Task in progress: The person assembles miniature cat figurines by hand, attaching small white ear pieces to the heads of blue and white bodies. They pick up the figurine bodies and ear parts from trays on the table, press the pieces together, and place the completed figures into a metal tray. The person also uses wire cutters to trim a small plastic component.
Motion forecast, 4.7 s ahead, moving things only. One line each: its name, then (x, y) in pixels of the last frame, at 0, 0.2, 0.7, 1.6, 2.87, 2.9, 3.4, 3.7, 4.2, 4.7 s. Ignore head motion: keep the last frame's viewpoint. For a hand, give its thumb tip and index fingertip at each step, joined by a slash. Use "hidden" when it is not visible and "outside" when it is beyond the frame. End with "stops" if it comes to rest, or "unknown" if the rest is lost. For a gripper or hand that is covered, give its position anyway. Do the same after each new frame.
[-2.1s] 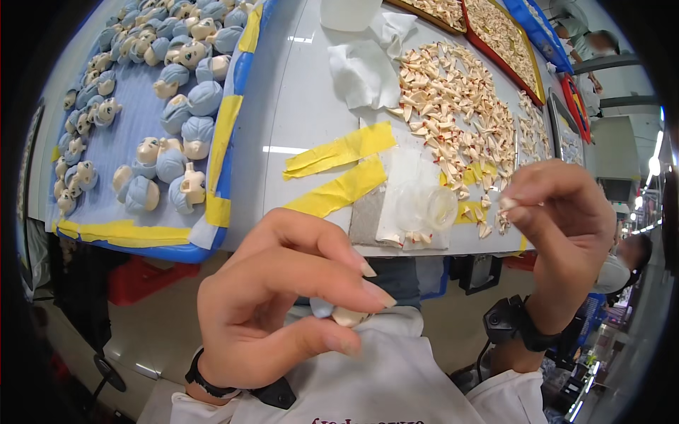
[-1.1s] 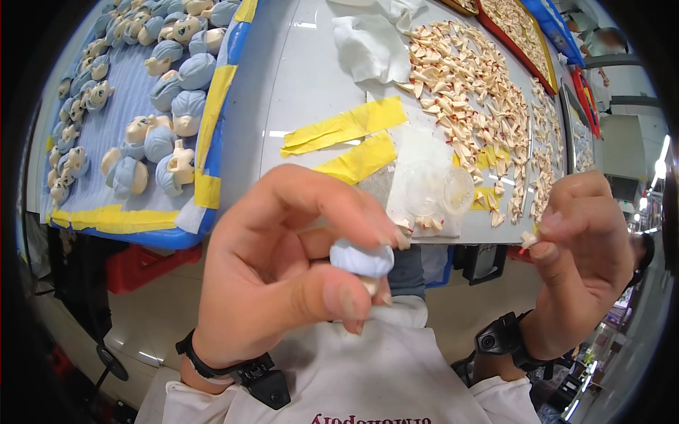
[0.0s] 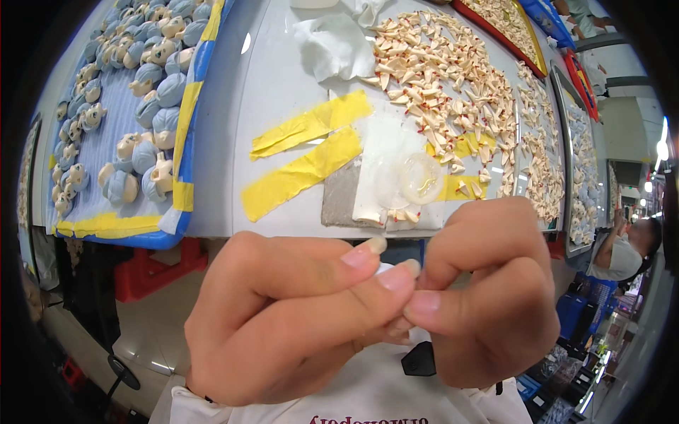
blue-haired figurine head: (386, 271) (355, 292) (291, 269) (301, 270) (307, 275) (309, 273) (349, 284) (355, 290) (340, 278) (352, 299)
small cream ear piece: (373, 316) (353, 304) (308, 277) (323, 278) (278, 288) (281, 286) (315, 295) (317, 298) hidden hidden
small cream ear piece: hidden hidden hidden hidden (515, 139) (510, 142) (437, 185) (422, 186) (425, 294) (379, 299)
left hand: (407, 323)/(390, 283) (376, 313)/(348, 258) (323, 299)/(278, 236) (342, 317)/(294, 239) (361, 338)/(304, 246) (363, 340)/(308, 249) (356, 313)/(332, 258) (358, 318)/(343, 257) (385, 338)/(318, 214) (382, 359)/(332, 264)
right hand: (399, 291)/(422, 306) (492, 221)/(521, 188) (466, 124)/(463, 107) (543, 138)/(534, 119) (523, 137)/(529, 124) (520, 140)/(526, 126) (452, 187)/(461, 173) (443, 194)/(446, 178) (405, 330)/(459, 290) (374, 310)/(402, 303)

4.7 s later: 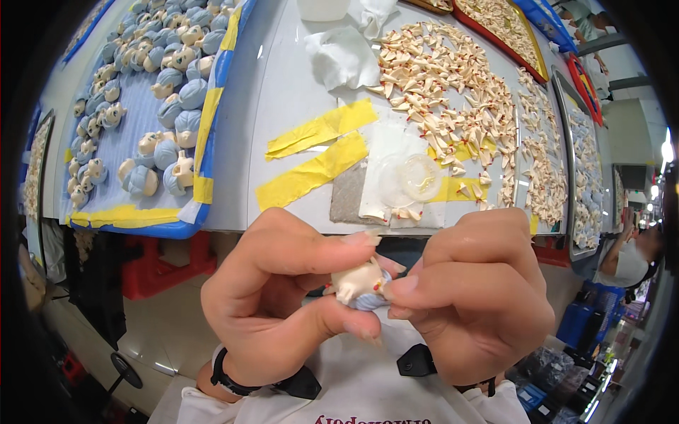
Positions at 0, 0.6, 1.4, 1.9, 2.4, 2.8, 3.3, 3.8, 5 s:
blue-haired figurine head: hidden hidden hidden (146, 130) (126, 197) (310, 269) (346, 266) (353, 261) (318, 244)
small cream ear piece: hidden hidden hidden hidden (563, 216) (539, 242) (539, 171) (426, 179) (329, 259)
left hand: (387, 343)/(343, 252) (158, 169)/(149, 117) (151, 157)/(160, 116) (148, 142)/(145, 119) (129, 234)/(114, 193) (326, 320)/(277, 229) (371, 313)/(344, 234) (371, 307)/(360, 229) (369, 298)/(306, 214)
right hand: (381, 298)/(406, 287) (591, 202)/(595, 188) (531, 126)/(534, 117) (557, 121)/(555, 115) (567, 227)/(565, 210) (547, 242)/(553, 230) (544, 173)/(557, 162) (456, 176)/(453, 153) (484, 157)/(480, 138)

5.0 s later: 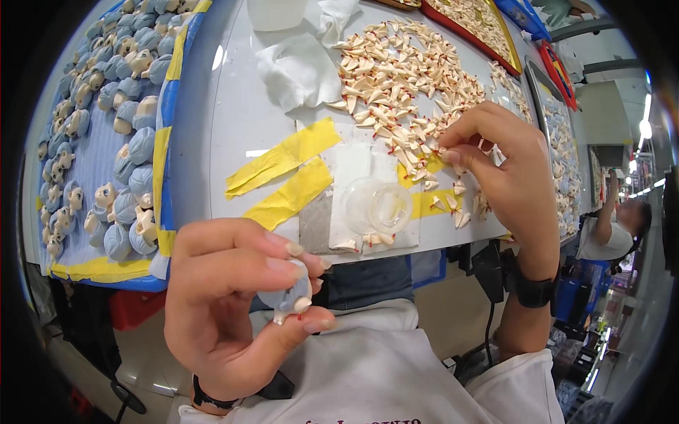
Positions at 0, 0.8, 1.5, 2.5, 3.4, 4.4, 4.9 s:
blue-haired figurine head: (289, 290) (300, 297) (286, 301) (331, 304) (414, 296) hidden hidden
small cream ear piece: (302, 304) (317, 305) (261, 306) hidden hidden hidden hidden
small cream ear piece: hidden hidden (496, 197) (402, 211) hidden hidden hidden
left hand: (347, 332)/(272, 265) (334, 320)/(290, 275) (327, 361)/(276, 292) (364, 370)/(323, 267) (410, 342)/(400, 315) (255, 339)/(257, 344) (142, 153)/(150, 84)
right hand: (457, 164)/(453, 144) (474, 134)/(475, 123) (488, 213)/(514, 192) (420, 218)/(428, 212) (471, 289)/(461, 262) (344, 194)/(348, 174) (382, 260)/(380, 233)

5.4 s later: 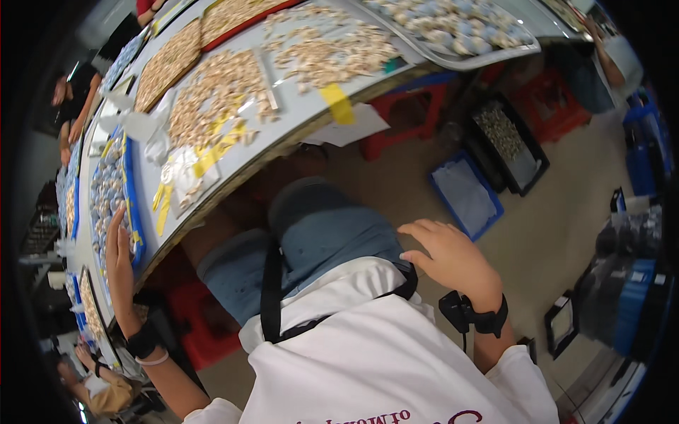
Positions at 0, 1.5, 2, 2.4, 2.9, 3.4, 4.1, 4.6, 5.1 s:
blue-haired figurine head: hidden hidden hidden hidden hidden hidden (321, 170) (273, 213) hidden
left hand: (119, 228)/(122, 211) (110, 247)/(104, 235) (321, 206)/(323, 201) (317, 155)/(318, 156) (325, 124)/(325, 121) (328, 129)/(327, 127) (322, 169)/(321, 170) (269, 209)/(274, 208) (239, 309)/(242, 307)
right hand: (408, 257)/(406, 232) (413, 258)/(418, 246) (425, 345)/(426, 343) (403, 331)/(405, 329) (400, 289)/(403, 289) (399, 211)/(406, 211) (394, 327)/(398, 330) (460, 294)/(461, 289) (379, 284)/(376, 283)

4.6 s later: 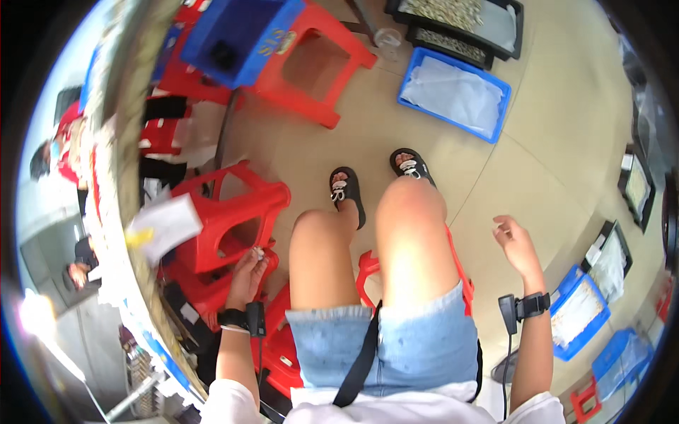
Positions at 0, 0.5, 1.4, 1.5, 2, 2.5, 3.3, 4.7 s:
blue-haired figurine head: (258, 253) hidden hidden hidden (212, 381) (177, 387) (155, 374) (162, 358)
left hand: (252, 254)/(257, 248) (295, 336)/(297, 333) (288, 338)/(283, 332) (277, 341)/(279, 333) (205, 389)/(209, 369) (171, 394)/(177, 373) (150, 380)/(153, 360) (160, 372)/(159, 359)
right hand: (495, 230)/(496, 221) (385, 270)/(386, 266) (319, 228)/(320, 218) (281, 255)/(281, 240) (131, 159)/(131, 149) (88, 221)/(85, 208) (127, 314)/(117, 307) (127, 308)/(122, 314)

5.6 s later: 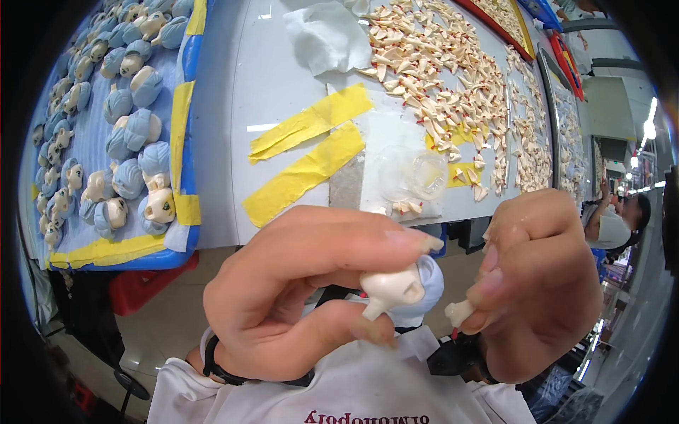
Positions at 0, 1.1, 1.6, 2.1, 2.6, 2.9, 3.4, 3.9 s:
blue-haired figurine head: (403, 288) (384, 300) (370, 299) (356, 295) (292, 188) (309, 211) stops
small cream ear piece: (458, 313) (470, 314) (421, 323) (426, 326) (449, 293) (483, 272) (499, 252) (497, 278)
blue-haired figurine head: hidden hidden hidden hidden hidden hidden (83, 138) (212, 334)
left hand: (390, 355)/(379, 237) (398, 348)/(377, 271) (385, 337)/(360, 288) (380, 336)/(350, 274) (307, 206)/(323, 167) (141, 159)/(148, 123) (82, 144)/(76, 133) (196, 391)/(172, 228)
right hand: (448, 309)/(494, 289) (470, 317)/(468, 285) (416, 331)/(441, 299) (411, 322)/(446, 312) (429, 285)/(467, 277) (470, 269)/(500, 264) (492, 250)/(516, 247) (476, 272)/(514, 269)

